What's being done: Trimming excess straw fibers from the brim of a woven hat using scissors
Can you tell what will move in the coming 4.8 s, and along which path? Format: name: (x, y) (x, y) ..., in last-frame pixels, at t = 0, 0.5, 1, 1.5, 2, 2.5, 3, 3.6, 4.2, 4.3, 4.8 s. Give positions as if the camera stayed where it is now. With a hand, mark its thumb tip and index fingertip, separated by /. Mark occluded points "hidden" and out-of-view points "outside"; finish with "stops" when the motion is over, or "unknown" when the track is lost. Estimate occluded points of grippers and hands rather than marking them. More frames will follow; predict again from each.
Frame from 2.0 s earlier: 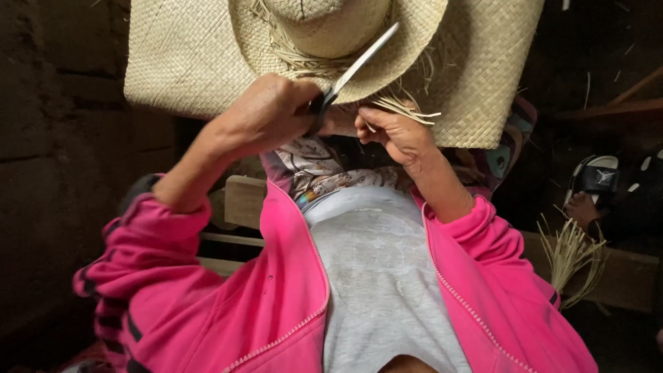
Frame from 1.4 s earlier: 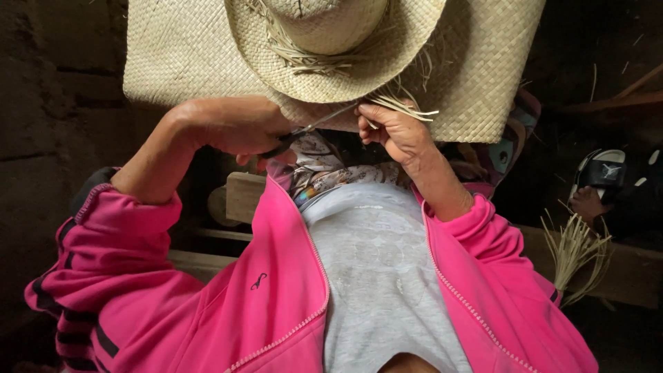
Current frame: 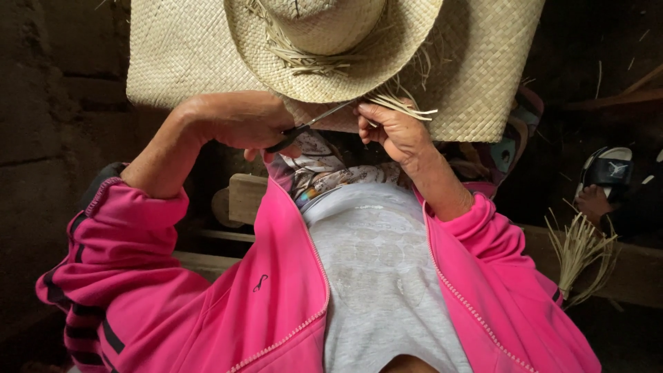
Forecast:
black-handled scissors: (304, 127) (304, 126) (306, 124) (321, 114) (332, 105) (357, 110) (348, 92) (363, 71) (345, 74) stops
left hand: (295, 151)/(276, 160) (290, 151)/(273, 156) (290, 143)/(276, 155) (310, 138)/(284, 147) (304, 124)/(306, 115) (332, 130)/(336, 110) (337, 125)/(339, 99) (342, 77)/(342, 65) (323, 106)/(332, 75) stops
right hand: (358, 106)/(363, 115) (356, 105)/(363, 114) (354, 107)/(361, 116) (359, 106)/(363, 116) (342, 129)/(343, 127) (337, 131)/(340, 134) (337, 127)/(334, 123) (342, 141)/(335, 143) (355, 96)/(354, 105) (358, 94)/(356, 90) (353, 96)/(363, 94)

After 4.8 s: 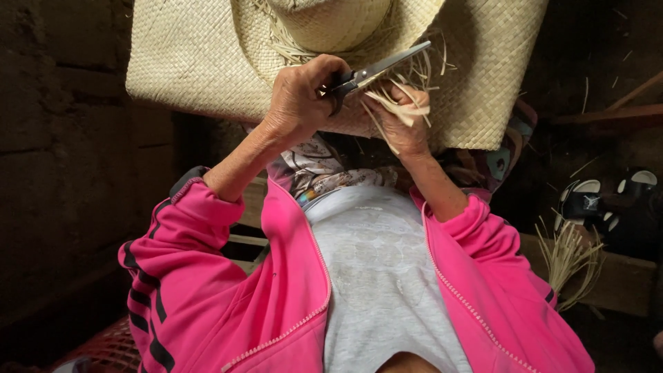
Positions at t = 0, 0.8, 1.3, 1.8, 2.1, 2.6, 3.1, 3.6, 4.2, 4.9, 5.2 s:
black-handled scissors: (357, 78) (366, 89) (344, 91) (313, 133) (312, 128) (313, 127) (318, 124) (319, 122) (330, 116) (326, 118) (351, 99)
left hand: (330, 102)/(346, 78) (347, 106)/(353, 84) (340, 119)/(309, 116) (301, 164)/(280, 167) (293, 148)/(281, 160) (292, 149)/(278, 158) (302, 140)/(291, 155) (304, 143)/(285, 150) (312, 132)/(299, 148) (303, 132)/(297, 146) (331, 120)/(335, 107)
right hand: (361, 98)/(371, 96) (369, 103)/(370, 110) (370, 111)/(366, 118) (367, 106)/(369, 114) (367, 105)/(368, 113) (366, 104)/(368, 112) (365, 105)/(368, 112) (364, 105)/(369, 113) (363, 106)/(369, 114) (368, 109)/(374, 119) (346, 135)/(346, 130)

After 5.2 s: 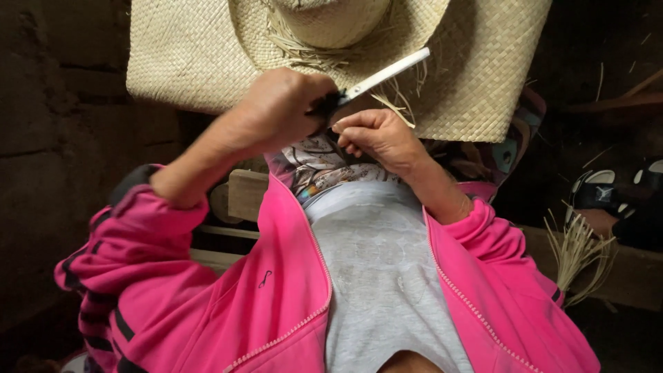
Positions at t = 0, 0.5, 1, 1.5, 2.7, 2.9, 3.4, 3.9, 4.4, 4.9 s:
black-handled scissors: (344, 96) (365, 120) (317, 46) (372, 91) (356, 90) (342, 82) (310, 143) (312, 130) (313, 128) (325, 117)
left hand: (324, 118)/(328, 105) (337, 131)/(344, 112) (280, 69)/(303, 48) (342, 106)/(351, 79) (331, 113)/(343, 83) (336, 107)/(330, 84) (291, 164)/(283, 158) (294, 155)/(283, 161) (300, 146)/(289, 160) (312, 136)/(296, 150)
right hand: (342, 132)/(341, 127) (339, 140)/(340, 111) (348, 149)/(342, 141) (375, 101)/(374, 98) (368, 101)/(365, 97) (365, 99)/(365, 107) (363, 101)/(366, 105) (361, 101)/(364, 106) stops

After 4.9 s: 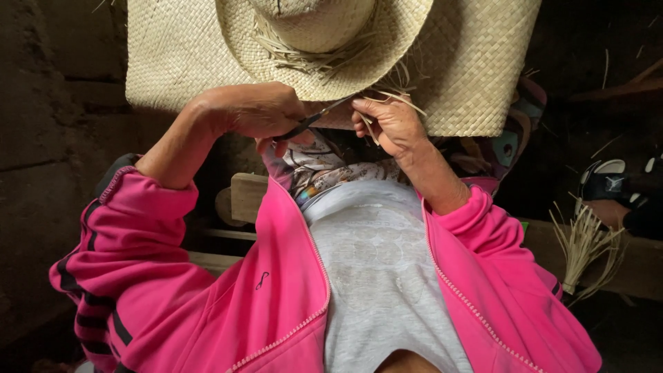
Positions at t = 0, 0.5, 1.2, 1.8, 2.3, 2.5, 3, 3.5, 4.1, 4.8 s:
black-handled scissors: (314, 117) (312, 120) (347, 105) (317, 54) (336, 94) (317, 91) (289, 103) (307, 116) (313, 113) (297, 109)
left hand: (302, 136)/(287, 151) (296, 136)/(288, 152) (327, 129)/(339, 102) (298, 73)/(312, 59) (324, 118)/(322, 92) (314, 106)/(307, 83) (289, 117)/(280, 101) (303, 133)/(300, 113) (308, 120)/(301, 105) (311, 111)/(295, 98)
right hand: (350, 102)/(355, 109) (355, 105)/(359, 111) (334, 139)/(340, 128) (372, 109)/(374, 107) (379, 107)/(375, 98) (365, 93)/(388, 108) (325, 98)/(339, 104) (346, 112)/(360, 122) (332, 115)/(337, 120) (402, 77)/(405, 81)

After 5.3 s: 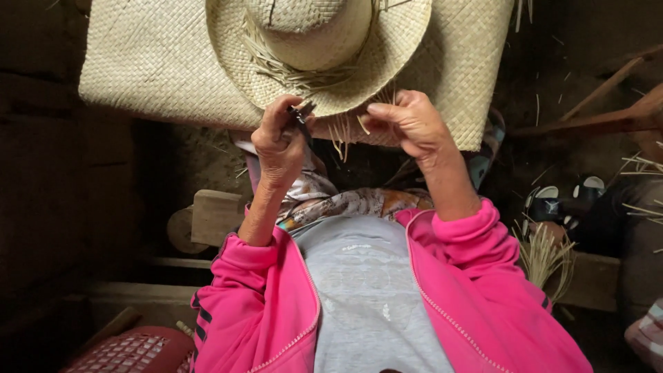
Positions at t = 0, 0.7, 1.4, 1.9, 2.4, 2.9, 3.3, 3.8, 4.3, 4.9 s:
black-handled scissors: (300, 113) (308, 114) (310, 103) (317, 103) (323, 104) (320, 107) (323, 105) (291, 112) (314, 95) (325, 93)
woven straw hat: (316, 44) (318, 50) (331, 25) (331, 25) (331, 25) (331, 25) (323, 18) (325, 48) (325, 48) (337, 46)
left hand: (312, 116)/(297, 99) (304, 120)/(301, 99) (320, 108)/(308, 91) (327, 104)/(313, 86) (323, 114)/(321, 84) (323, 110)/(320, 85) (320, 117)/(325, 86) (305, 112)/(282, 94) (302, 114)/(299, 84) (325, 107)/(313, 84)
right hand: (365, 106)/(376, 111) (380, 85)/(408, 102) (367, 104)/(373, 110) (349, 107)/(353, 112) (347, 100)/(358, 112) (375, 91)/(376, 102) (427, 71)/(419, 54) (389, 169)/(386, 179) (353, 143)/(359, 146) (367, 109)/(367, 101)

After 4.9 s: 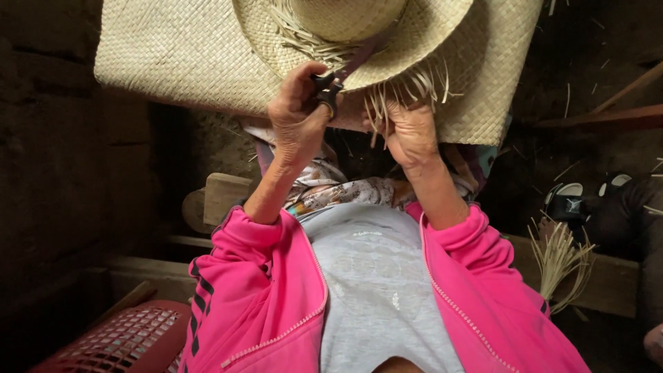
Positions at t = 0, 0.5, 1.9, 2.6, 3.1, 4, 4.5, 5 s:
black-handled scissors: (337, 80) (351, 82) (361, 80) (330, 98) (309, 143) (312, 125) (308, 116) (322, 106)
left hand: (336, 95)/(323, 70) (333, 105)/(336, 74) (341, 105)/(343, 74) (342, 135)/(337, 110) (307, 182)/(287, 166) (301, 155)/(278, 159) (298, 141)/(274, 145) (310, 130)/(285, 134)
right hand: (381, 97)/(382, 89) (374, 100)/(369, 93) (371, 99)/(361, 104) (364, 95)/(369, 100) (368, 85)/(374, 96) (365, 98)/(367, 108) stops

